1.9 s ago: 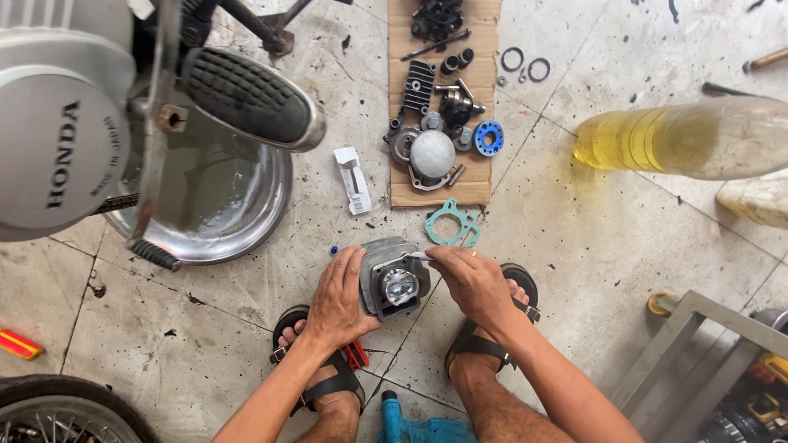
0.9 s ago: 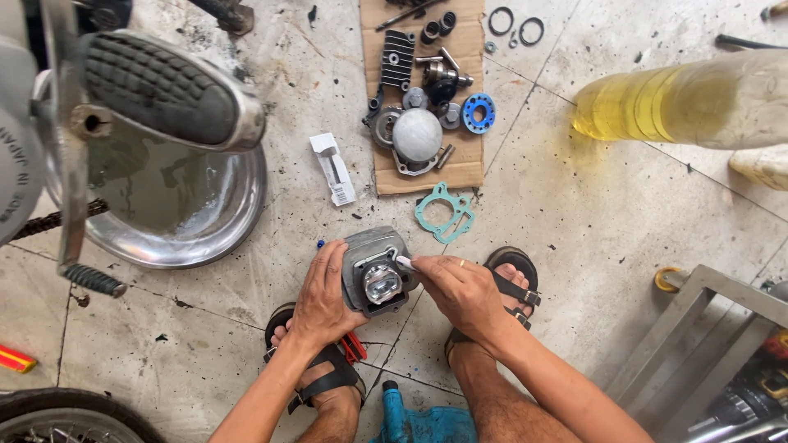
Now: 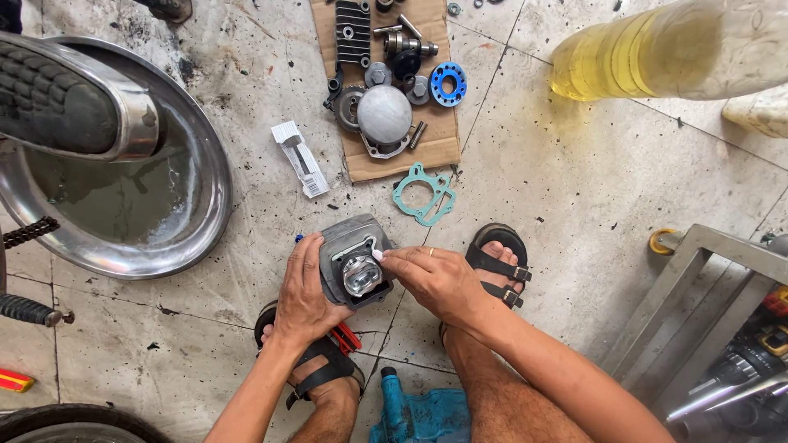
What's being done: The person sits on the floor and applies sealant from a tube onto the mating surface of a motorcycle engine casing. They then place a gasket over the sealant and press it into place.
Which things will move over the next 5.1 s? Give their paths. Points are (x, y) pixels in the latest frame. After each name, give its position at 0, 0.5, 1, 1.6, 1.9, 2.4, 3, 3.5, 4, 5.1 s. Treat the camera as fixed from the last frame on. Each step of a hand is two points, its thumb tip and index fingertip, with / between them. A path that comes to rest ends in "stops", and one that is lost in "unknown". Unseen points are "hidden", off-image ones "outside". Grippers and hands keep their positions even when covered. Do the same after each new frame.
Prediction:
small white sealant tube: (379, 255) (383, 255) (386, 267) (394, 266) (388, 262) (394, 259) (399, 260) (401, 268) stops
right hand: (394, 262)/(384, 261) (399, 262)/(387, 263) (400, 272)/(389, 273) (409, 270)/(400, 270) (402, 267)/(393, 267) (409, 264)/(401, 260) (416, 266)/(407, 262) (417, 273)/(409, 269) stops

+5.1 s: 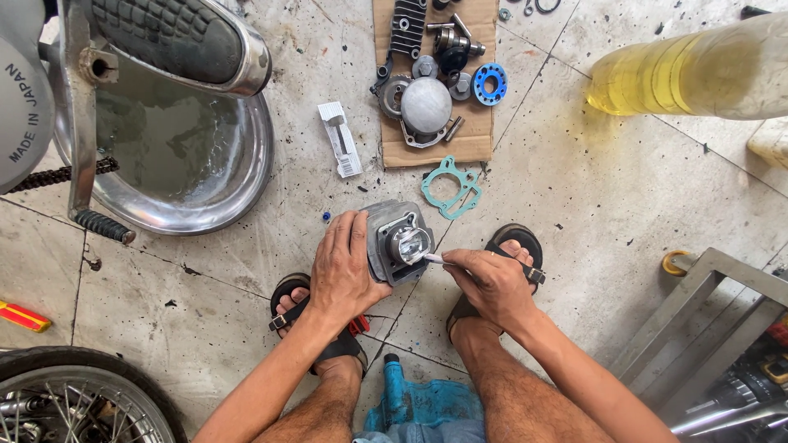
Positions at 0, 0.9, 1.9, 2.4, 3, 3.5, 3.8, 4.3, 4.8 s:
small white sealant tube: (435, 258) (438, 267) (432, 278) (436, 277) (441, 268) (427, 278) (420, 281) (432, 276) (417, 271)
right hand: (452, 266)/(445, 259) (451, 275)/(445, 268) (446, 284)/(440, 278) (448, 281)/(443, 275) (453, 274)/(450, 267) (440, 282)/(434, 277) (433, 284)/(427, 280) (445, 280)/(441, 274) (431, 274)/(425, 270)

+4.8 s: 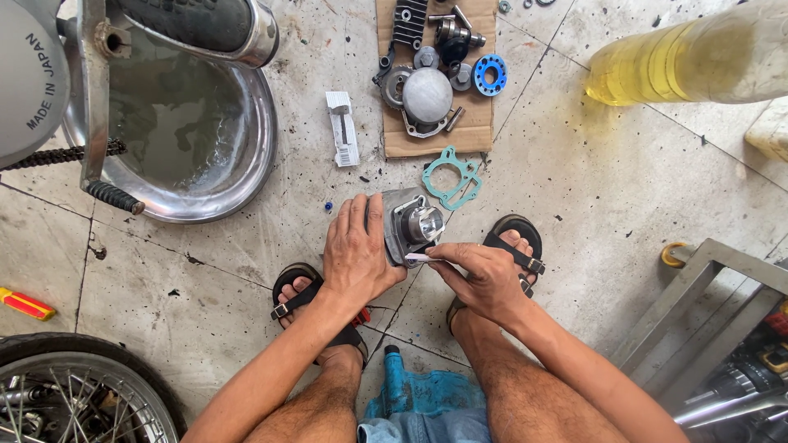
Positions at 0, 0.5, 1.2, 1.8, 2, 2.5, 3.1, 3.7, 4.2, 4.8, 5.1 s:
small white sealant tube: (422, 257) (427, 267) (418, 258) (406, 234) (404, 224) (404, 205) (405, 237) (409, 244) (407, 235) (403, 227) (412, 256)
right hand: (437, 260)/(431, 256) (442, 269)/(437, 264) (434, 258)/(427, 256) (421, 235)/(413, 233) (421, 223)/(413, 221) (421, 209)/(412, 204) (423, 236)/(413, 234) (425, 242)/(416, 239) (424, 235)/(415, 234) (421, 229)/(411, 227) (428, 257)/(419, 254)

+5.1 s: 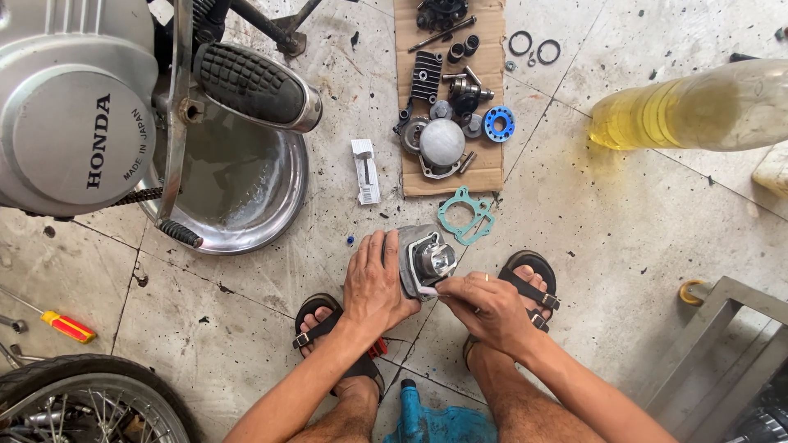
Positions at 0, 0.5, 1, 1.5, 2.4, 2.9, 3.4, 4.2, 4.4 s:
gray finned engine cylinder with piston: (425, 261) (425, 263) (426, 262) (425, 262) (416, 263) (413, 264) stops
small white sealant tube: (431, 292) (440, 302) (446, 299) (456, 294) (470, 270) (460, 271) (453, 261) (446, 259) (451, 263)
right hand: (446, 293)/(438, 290) (454, 303)/(447, 301) (459, 300)/(454, 298) (468, 296)/(463, 292) (478, 277)/(475, 271) (468, 276)/(464, 272) (465, 265)/(460, 263) (454, 262)/(450, 260) (460, 267)/(457, 263)

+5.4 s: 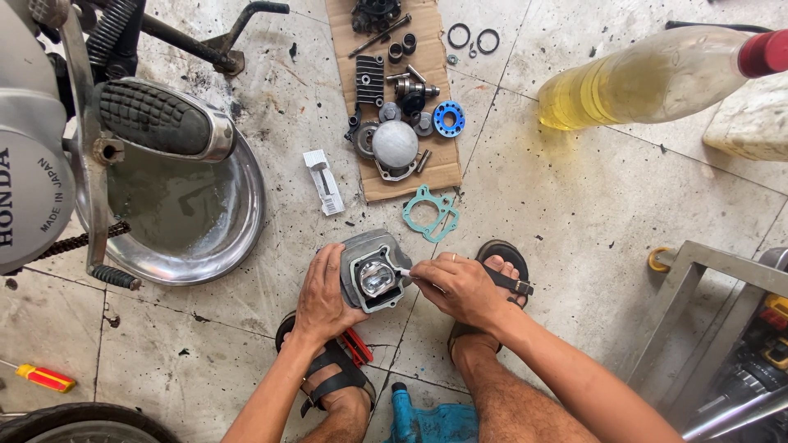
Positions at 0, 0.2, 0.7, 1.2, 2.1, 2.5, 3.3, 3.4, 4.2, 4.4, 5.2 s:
gray finned engine cylinder with piston: (373, 271) (372, 270) (375, 269) (376, 267) (352, 276) stops
small white sealant tube: (408, 273) (404, 264) (473, 207) (463, 155) stops
teal gasket: (431, 213) (431, 213) (431, 213) (431, 213) (375, 287) (368, 292) (365, 289) (363, 287) (362, 286) (362, 286) (357, 293)
left hand: (368, 308)/(344, 246) (368, 308)/(343, 247) (375, 302)/(342, 243) (375, 302)/(342, 239) (350, 294)/(350, 267) (344, 290)/(346, 269) (345, 282)/(345, 265) (343, 279)/(344, 264) (340, 278)/(345, 263) (340, 278)/(346, 264) (354, 326)/(329, 271)
right hand: (418, 274)/(413, 272) (410, 268)/(406, 264) (484, 211)/(481, 205) (469, 202)/(474, 191) (407, 273)/(404, 258) (401, 285)/(402, 273) (394, 282)/(393, 270) (393, 281)/(391, 271) (389, 280)/(383, 272) (389, 280)/(384, 273) (397, 295)/(383, 275)

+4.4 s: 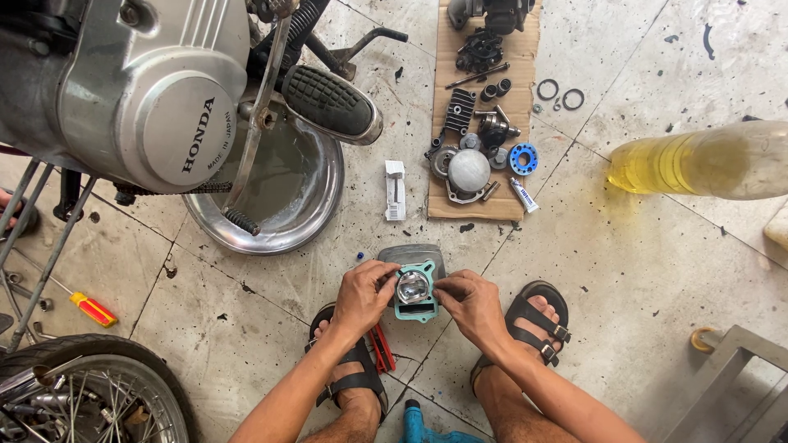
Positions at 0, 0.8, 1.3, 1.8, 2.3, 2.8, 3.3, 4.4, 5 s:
left hand: (392, 281)/(400, 269) (394, 330)/(383, 272) (400, 324)/(388, 269) (398, 322)/(388, 275) (396, 319)/(389, 280) (397, 320)/(389, 280) (395, 319)/(389, 279) (401, 313)/(393, 273) (402, 314)/(395, 271)
right hand: (436, 292)/(433, 285) (441, 309)/(433, 287) (439, 308)/(431, 292) (434, 310)/(423, 286) (432, 312)/(418, 282) (432, 311)/(418, 280) (438, 284)/(421, 275) (435, 270)/(425, 268) (430, 293)/(436, 262)

